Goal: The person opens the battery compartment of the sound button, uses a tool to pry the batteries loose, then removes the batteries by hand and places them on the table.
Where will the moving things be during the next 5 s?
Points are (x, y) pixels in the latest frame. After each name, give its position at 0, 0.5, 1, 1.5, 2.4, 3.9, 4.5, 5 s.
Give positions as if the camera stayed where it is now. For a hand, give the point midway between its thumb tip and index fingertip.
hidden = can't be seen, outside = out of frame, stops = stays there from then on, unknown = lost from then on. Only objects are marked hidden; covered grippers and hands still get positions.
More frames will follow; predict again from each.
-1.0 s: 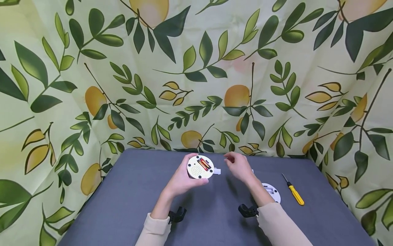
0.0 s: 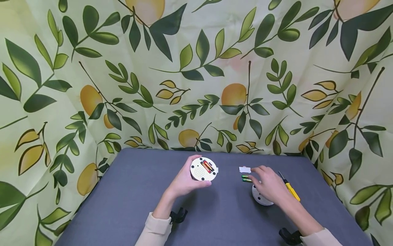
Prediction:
yellow-handled screwdriver: (290, 189) (290, 189) (288, 186) (289, 188) (296, 187) (283, 175) (270, 167) (261, 164)
right hand: (254, 176) (279, 185) (294, 190) (296, 195) (303, 187) (288, 172) (272, 168) (264, 166)

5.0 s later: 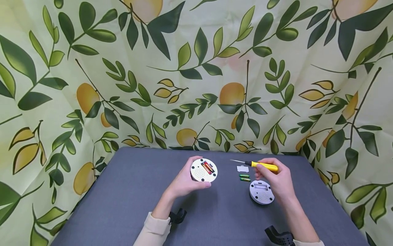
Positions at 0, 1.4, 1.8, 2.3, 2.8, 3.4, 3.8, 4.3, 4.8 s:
cream round sound button: (204, 171) (204, 172) (206, 175) (206, 177) (204, 175) (204, 174) (204, 174) (206, 176) (209, 178)
yellow-handled screwdriver: (259, 165) (244, 172) (243, 173) (243, 175) (240, 173) (240, 172) (241, 172) (243, 170) (240, 166)
red and black battery: (209, 167) (210, 169) (212, 171) (212, 174) (210, 172) (209, 171) (210, 171) (212, 173) (215, 176)
red and black battery: (206, 169) (208, 171) (210, 173) (209, 175) (207, 173) (207, 172) (208, 172) (210, 175) (213, 177)
left hand: (208, 172) (209, 174) (210, 176) (210, 179) (208, 176) (207, 176) (208, 176) (209, 178) (213, 180)
right hand: (261, 166) (247, 172) (246, 173) (243, 176) (242, 175) (243, 172) (244, 172) (246, 170) (244, 167)

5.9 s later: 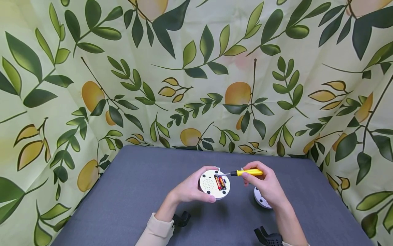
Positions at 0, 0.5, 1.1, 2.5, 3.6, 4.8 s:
yellow-handled screwdriver: (243, 173) (244, 176) (244, 176) (244, 177) (247, 169) (286, 175)
right hand: (247, 173) (247, 176) (247, 177) (248, 176) (252, 169) (289, 175)

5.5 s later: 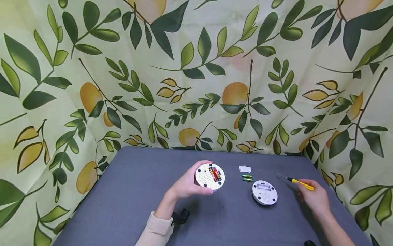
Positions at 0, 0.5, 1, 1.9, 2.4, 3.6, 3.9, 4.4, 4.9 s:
cream round sound button: (210, 176) (208, 175) (206, 174) (195, 169) stops
yellow-handled screwdriver: (298, 183) (292, 189) (290, 190) (293, 193) stops
red and black battery: (217, 174) (214, 172) (213, 171) (202, 165) (199, 164) (202, 166) stops
red and black battery: (214, 176) (211, 173) (210, 172) (199, 166) (196, 166) (199, 168) stops
left hand: (214, 178) (213, 177) (211, 176) (199, 170) (197, 169) (199, 171) stops
right hand: (303, 183) (300, 195) (297, 195) (274, 178) (249, 174) (208, 172) (207, 173) (207, 171) (208, 169)

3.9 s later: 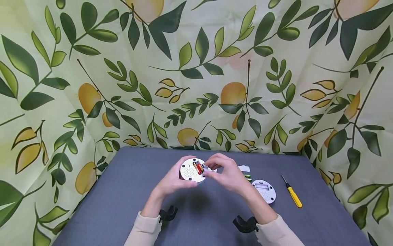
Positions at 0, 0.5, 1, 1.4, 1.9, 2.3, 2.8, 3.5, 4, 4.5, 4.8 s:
red and black battery: (200, 167) (200, 166) (202, 165) (210, 161) (215, 161) (213, 165) (212, 172) stops
right hand: (205, 173) (205, 171) (206, 169) (216, 163) (222, 163) (219, 167) (219, 174) (219, 176) (219, 170) (218, 162) (214, 161)

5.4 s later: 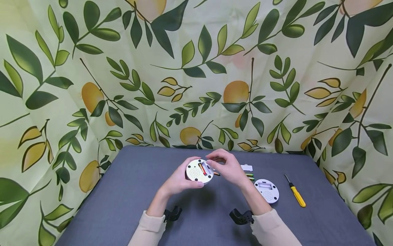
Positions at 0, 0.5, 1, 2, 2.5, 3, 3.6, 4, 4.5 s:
red and black battery: (203, 169) (204, 173) (206, 175) (209, 168) (215, 166) (216, 173) (215, 178) stops
right hand: (208, 162) (202, 167) (204, 169) (214, 167) (221, 168) (221, 175) (220, 180) stops

